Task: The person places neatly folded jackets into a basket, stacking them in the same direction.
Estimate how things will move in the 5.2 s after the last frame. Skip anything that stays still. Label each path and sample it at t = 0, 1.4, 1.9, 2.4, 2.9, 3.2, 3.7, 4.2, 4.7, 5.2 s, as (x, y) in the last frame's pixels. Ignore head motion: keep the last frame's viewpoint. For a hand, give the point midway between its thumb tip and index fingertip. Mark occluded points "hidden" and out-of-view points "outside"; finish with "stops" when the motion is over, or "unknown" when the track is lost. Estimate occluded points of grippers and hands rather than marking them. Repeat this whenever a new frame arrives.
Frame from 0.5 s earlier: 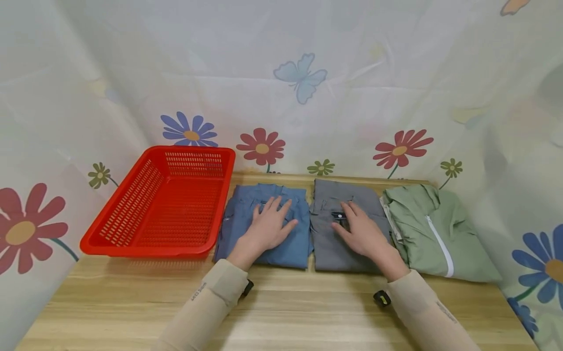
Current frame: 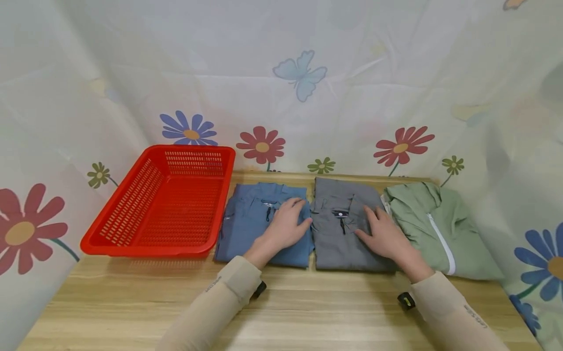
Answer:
folded gray jacket: (354, 223) (352, 224) (352, 224) (352, 225) (352, 225) (353, 224) (353, 225) (354, 226) (352, 221) (342, 217)
left hand: (303, 208) (316, 211) (318, 208) (316, 205) (315, 205) (317, 204) (320, 202) (320, 200) (314, 195) (303, 190)
right hand: (353, 216) (369, 215) (372, 214) (371, 215) (370, 216) (370, 215) (372, 214) (373, 211) (371, 201) (364, 194)

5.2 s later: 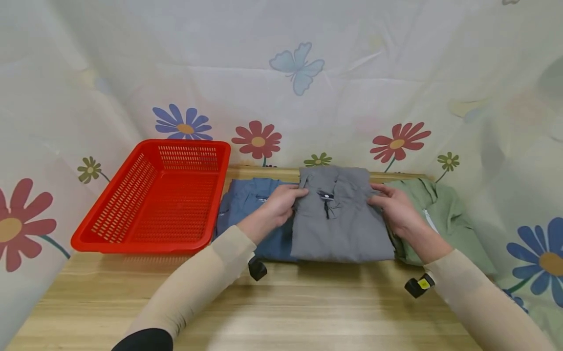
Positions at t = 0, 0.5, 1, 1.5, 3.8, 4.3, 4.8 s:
folded gray jacket: (339, 214) (321, 213) (295, 206) (272, 200) (177, 193) (174, 204) (174, 204)
left hand: (300, 186) (282, 184) (262, 179) (238, 172) (149, 166) (148, 169) unknown
right hand: (360, 190) (344, 187) (321, 178) (297, 168) (212, 171) (214, 176) (223, 181)

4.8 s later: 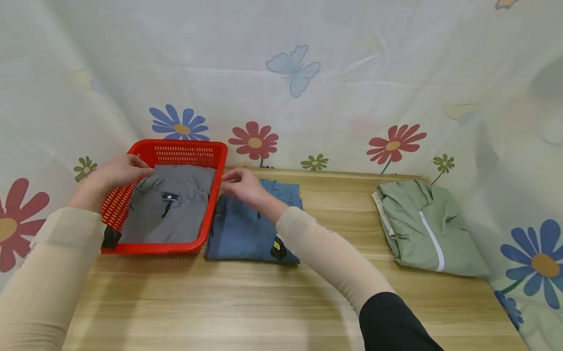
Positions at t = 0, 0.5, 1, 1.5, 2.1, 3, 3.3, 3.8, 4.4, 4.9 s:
folded blue jacket: (256, 220) (256, 220) (256, 220) (256, 221) (273, 223) (300, 229) stops
right hand: (219, 182) (233, 196) (247, 212) (259, 218) (278, 223) (302, 227) (304, 227) (333, 216) stops

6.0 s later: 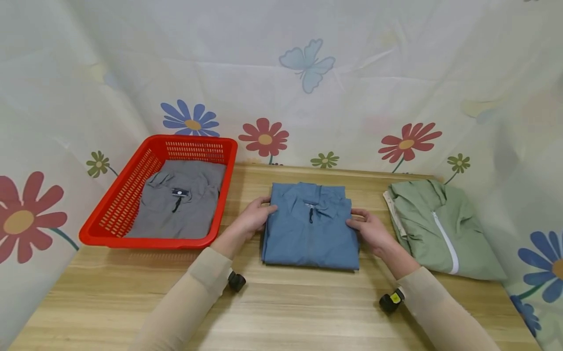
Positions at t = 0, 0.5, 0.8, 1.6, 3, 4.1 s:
folded blue jacket: (311, 225) (312, 226) (313, 227) (312, 225) (259, 200) (209, 192)
left hand: (269, 201) (269, 203) (271, 203) (270, 200) (219, 172) unknown
right hand: (340, 214) (341, 214) (342, 212) (340, 201) (293, 176) (250, 176)

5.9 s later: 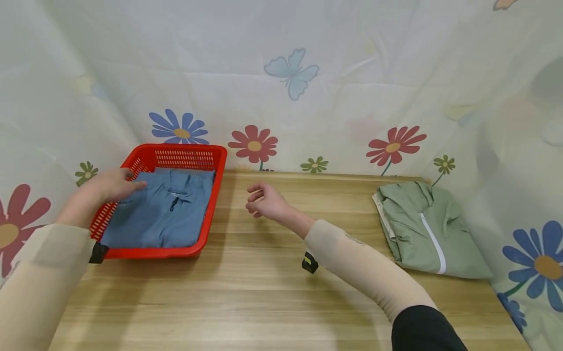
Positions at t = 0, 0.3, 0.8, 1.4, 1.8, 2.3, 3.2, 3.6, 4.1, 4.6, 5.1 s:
folded green jacket with white zipper: (428, 230) (428, 230) (428, 230) (428, 230) (428, 230) (428, 230) (423, 227) (409, 226) (384, 222) (360, 224) (341, 226)
left hand: (138, 180) (155, 182) (194, 187) (225, 206) (238, 218) (253, 224) (261, 236) (263, 240) (262, 241) (263, 239) (266, 236)
right hand: (242, 197) (248, 205) (256, 222) (280, 234) (313, 228) (375, 201) (413, 217) (399, 217) (374, 214) (354, 213) (338, 217)

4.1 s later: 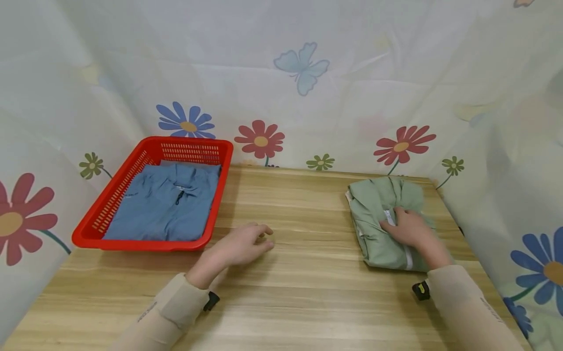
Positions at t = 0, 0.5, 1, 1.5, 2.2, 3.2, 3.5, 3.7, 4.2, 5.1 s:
folded green jacket with white zipper: (391, 222) (367, 223) (347, 225) (324, 227) (301, 224) (304, 225) (304, 225) (304, 226) (307, 230) (305, 231)
left hand: (268, 238) (269, 236) (271, 233) (271, 224) (264, 212) (264, 208) (261, 208) (261, 210) (265, 217) (265, 211)
right hand: (380, 214) (360, 213) (343, 216) (323, 220) (310, 220) (331, 219) (333, 215) (333, 217) (334, 220) (334, 216)

